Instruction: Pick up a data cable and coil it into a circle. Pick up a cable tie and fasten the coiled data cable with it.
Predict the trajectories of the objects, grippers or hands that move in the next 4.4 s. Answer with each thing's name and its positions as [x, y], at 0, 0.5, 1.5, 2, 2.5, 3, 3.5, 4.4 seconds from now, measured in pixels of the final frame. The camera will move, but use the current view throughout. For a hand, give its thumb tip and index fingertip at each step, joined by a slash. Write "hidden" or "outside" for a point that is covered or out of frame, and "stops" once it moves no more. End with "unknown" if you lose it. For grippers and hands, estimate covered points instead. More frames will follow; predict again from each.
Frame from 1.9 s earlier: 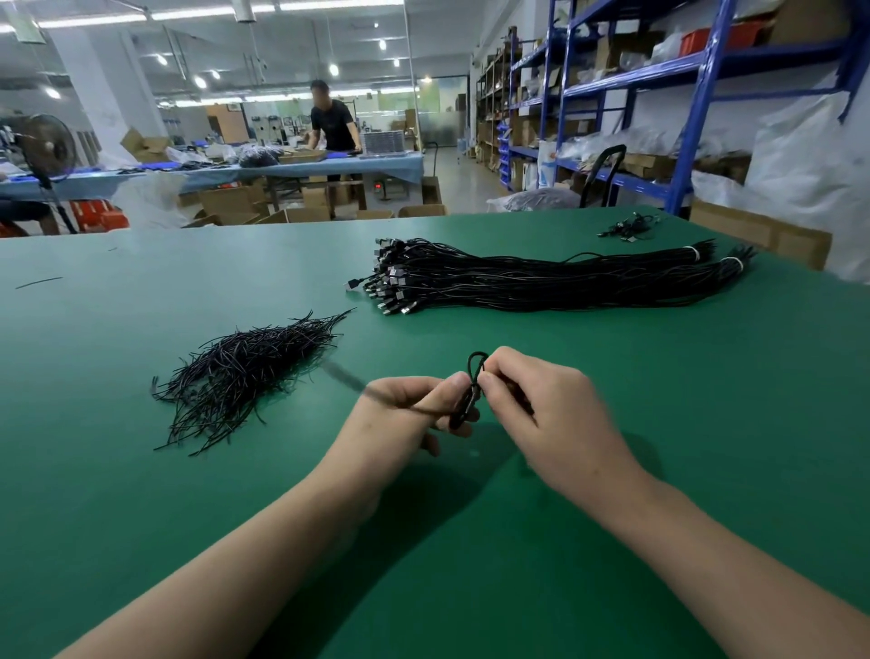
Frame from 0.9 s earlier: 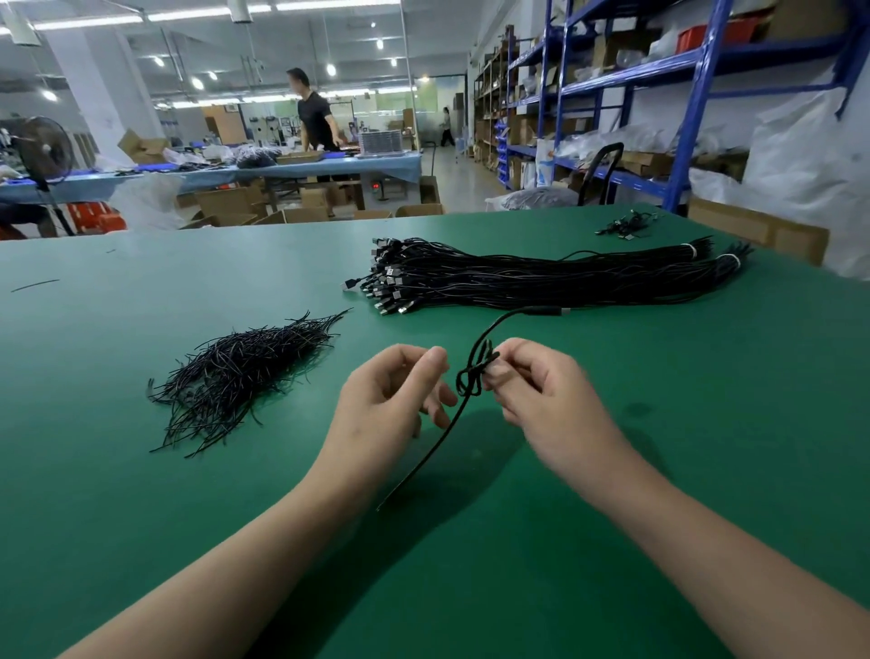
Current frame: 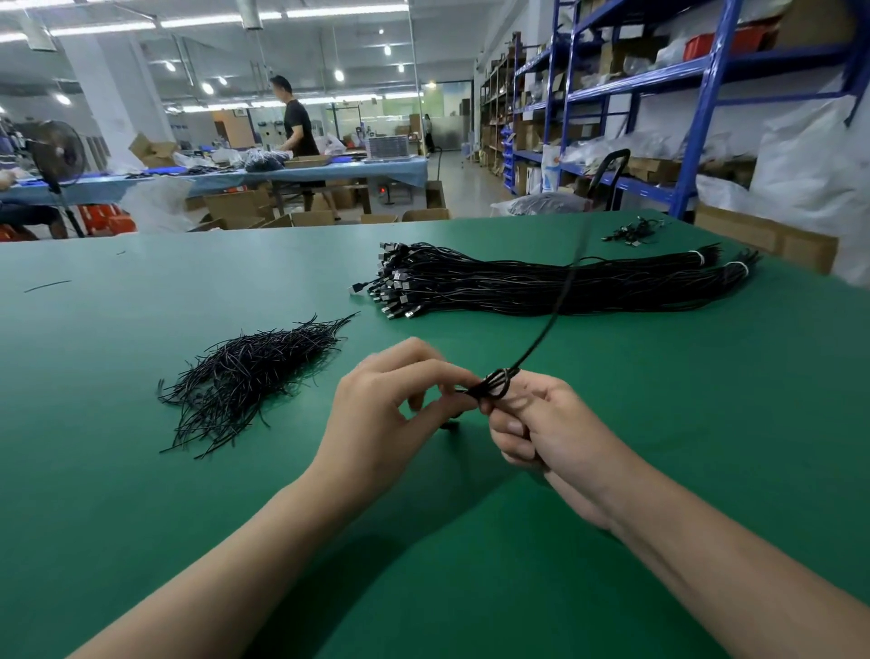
black USB cable: [484, 389] [474, 401] [466, 396] [495, 386] [651, 387] stops
left hand: [472, 393]/[475, 383] [473, 395]/[481, 415] [462, 391]/[461, 394] [469, 398]/[476, 368] [481, 424]/[494, 399] [445, 311]/[439, 287] [445, 299]/[444, 294] [452, 260]/[455, 266]
right hand: [485, 387]/[487, 415] [484, 387]/[497, 407] [467, 392]/[465, 418] [493, 387]/[502, 406] [652, 385]/[676, 390] [487, 375]/[504, 348] [488, 373]/[498, 352] [482, 307]/[507, 278]

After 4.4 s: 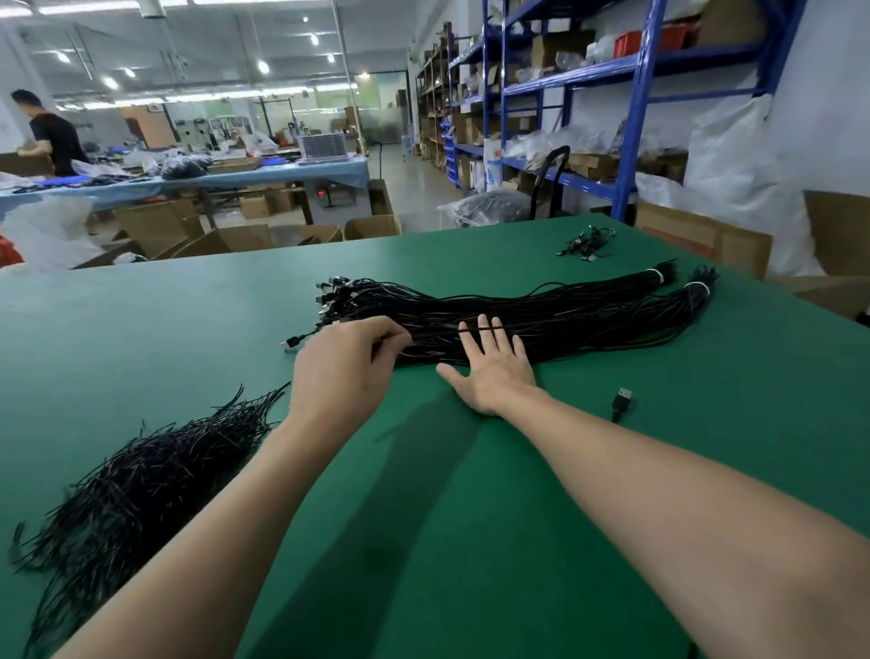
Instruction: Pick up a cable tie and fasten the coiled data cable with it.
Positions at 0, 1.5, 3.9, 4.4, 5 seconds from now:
black USB cable: [449, 329] [557, 499] [563, 506] [536, 549] outside
left hand: [402, 330]/[406, 335] [506, 648]/[522, 603] [499, 540]/[501, 570] [513, 655]/outside [549, 618]/[499, 604]
right hand: [442, 362]/[466, 322] [574, 431]/[530, 442] [480, 367]/[423, 476] [441, 457]/[445, 567] unknown

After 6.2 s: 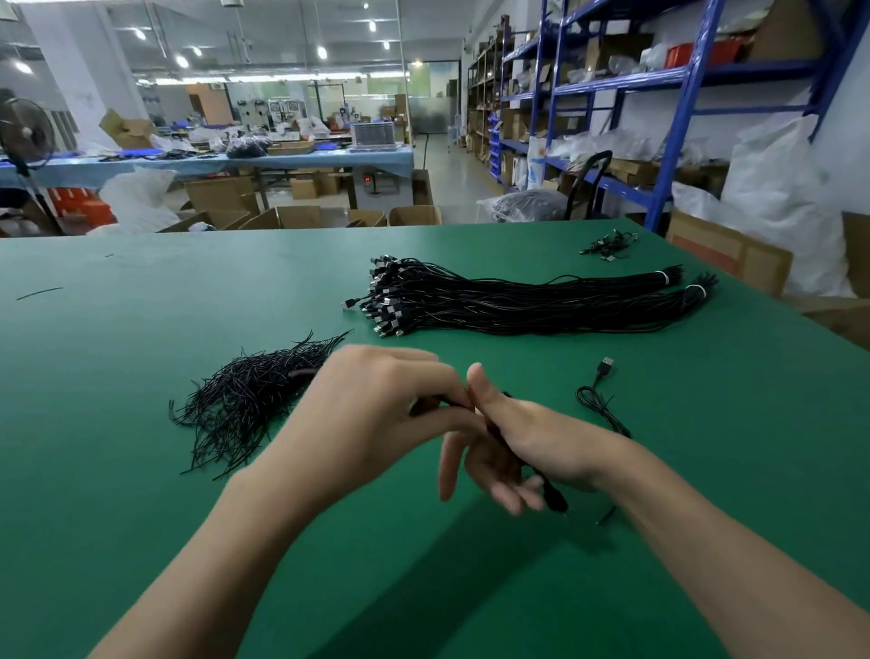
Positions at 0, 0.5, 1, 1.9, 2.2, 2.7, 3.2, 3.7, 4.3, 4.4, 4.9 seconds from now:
black USB cable: [495, 432] [501, 436] [529, 404] [521, 429] [520, 432] [504, 433] [495, 432] [493, 422] [482, 420] [482, 421] [474, 429]
left hand: [484, 417]/[473, 414] [494, 406]/[508, 422] [501, 445]/[492, 483] [516, 424]/[523, 410] [520, 426]/[522, 423] [505, 439]/[507, 444] [493, 435]/[499, 443] [465, 431]/[490, 420] [468, 420]/[481, 416] [471, 421]/[484, 417] [461, 425]/[473, 421]
right hand: [468, 364]/[440, 495] [465, 359]/[448, 436] [537, 304]/[480, 333] [531, 342]/[456, 368] [537, 352]/[457, 371] [507, 365]/[445, 381] [490, 379]/[441, 389] [448, 416]/[444, 372] [462, 424]/[451, 392] [465, 424]/[448, 396] [471, 416]/[440, 404]

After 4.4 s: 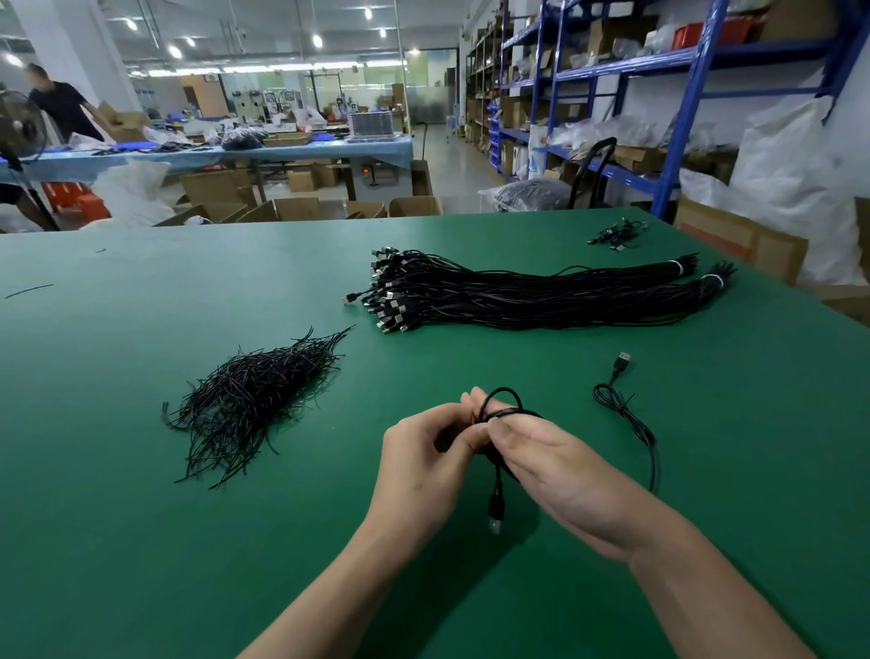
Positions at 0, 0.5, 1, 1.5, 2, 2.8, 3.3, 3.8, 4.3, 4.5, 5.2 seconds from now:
black USB cable: [498, 425] [489, 433] [456, 412] [496, 438] [497, 451] [495, 457] [492, 454] [473, 455] [473, 442] [482, 448] [479, 455]
left hand: [485, 425]/[500, 421] [475, 429]/[487, 425] [434, 406]/[437, 412] [481, 435]/[491, 437] [483, 441]/[487, 437] [483, 428]/[491, 407] [497, 434]/[507, 430] [479, 414]/[496, 412] [471, 428]/[484, 421] [455, 406]/[473, 397] [454, 406]/[451, 371]
right hand: [480, 429]/[460, 399] [485, 419]/[451, 406] [514, 412]/[476, 409] [458, 470]/[475, 417] [472, 460]/[464, 454] [464, 456]/[477, 491] [478, 459]/[475, 488] [475, 441]/[476, 476] [466, 449]/[483, 484] [473, 443]/[489, 484] [472, 462]/[491, 495]

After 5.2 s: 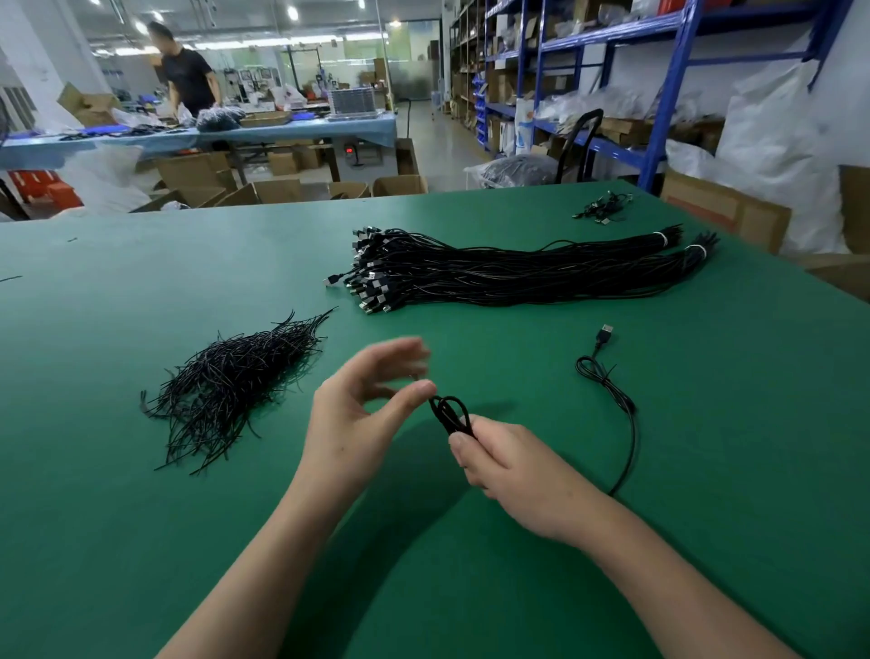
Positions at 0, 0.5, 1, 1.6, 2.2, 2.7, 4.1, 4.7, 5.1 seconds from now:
black USB cable: [459, 429] [462, 436] [468, 438] [430, 402] [454, 420] [445, 439] [479, 416] [474, 416] [482, 405]
left hand: [432, 381]/[428, 347] [474, 446]/[440, 463] [471, 444]/[446, 476] [429, 386]/[429, 426] [461, 413]/[478, 477] [428, 394]/[448, 364] [273, 386]/[271, 372] [263, 350]/[273, 346] [399, 367]/[405, 360]
right hand: [453, 437]/[472, 468] [512, 442]/[489, 445] [468, 442]/[493, 444] [445, 393]/[422, 399] [451, 389]/[431, 426] [435, 415]/[429, 450] [467, 383]/[456, 418] [464, 385]/[456, 423] [478, 373]/[457, 408]

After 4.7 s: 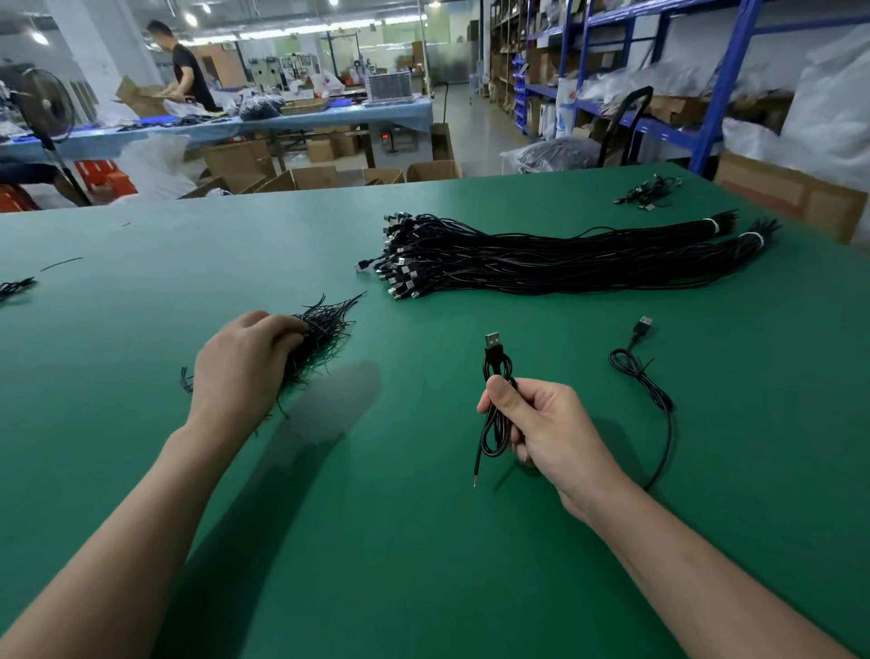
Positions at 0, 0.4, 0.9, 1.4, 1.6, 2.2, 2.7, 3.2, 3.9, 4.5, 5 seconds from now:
black USB cable: [498, 405] [506, 394] [513, 392] [500, 400] [499, 404] [497, 401] [498, 395] [502, 393] [492, 398] stops
black twist tie: hidden [432, 378] [484, 389] [489, 389] [490, 396] [488, 403] [496, 400] [498, 392] [490, 399] [504, 409] [499, 405]
left hand: [292, 331]/[302, 328] [423, 352]/[429, 345] [480, 386]/[479, 387] [483, 392]/[485, 389] [486, 397]/[487, 393] [484, 402]/[488, 403] [494, 400]/[495, 391] [489, 398]/[493, 392] [483, 395]/[488, 388] [492, 400]/[488, 378] [490, 399]/[500, 381]
right hand: [489, 372]/[479, 411] [503, 361]/[481, 396] [517, 358]/[489, 386] [498, 369]/[473, 397] [493, 371]/[469, 394] [488, 370]/[484, 416] [488, 365]/[496, 407] [496, 360]/[487, 404] [488, 361]/[472, 393] [491, 366]/[461, 380] [490, 364]/[451, 390]

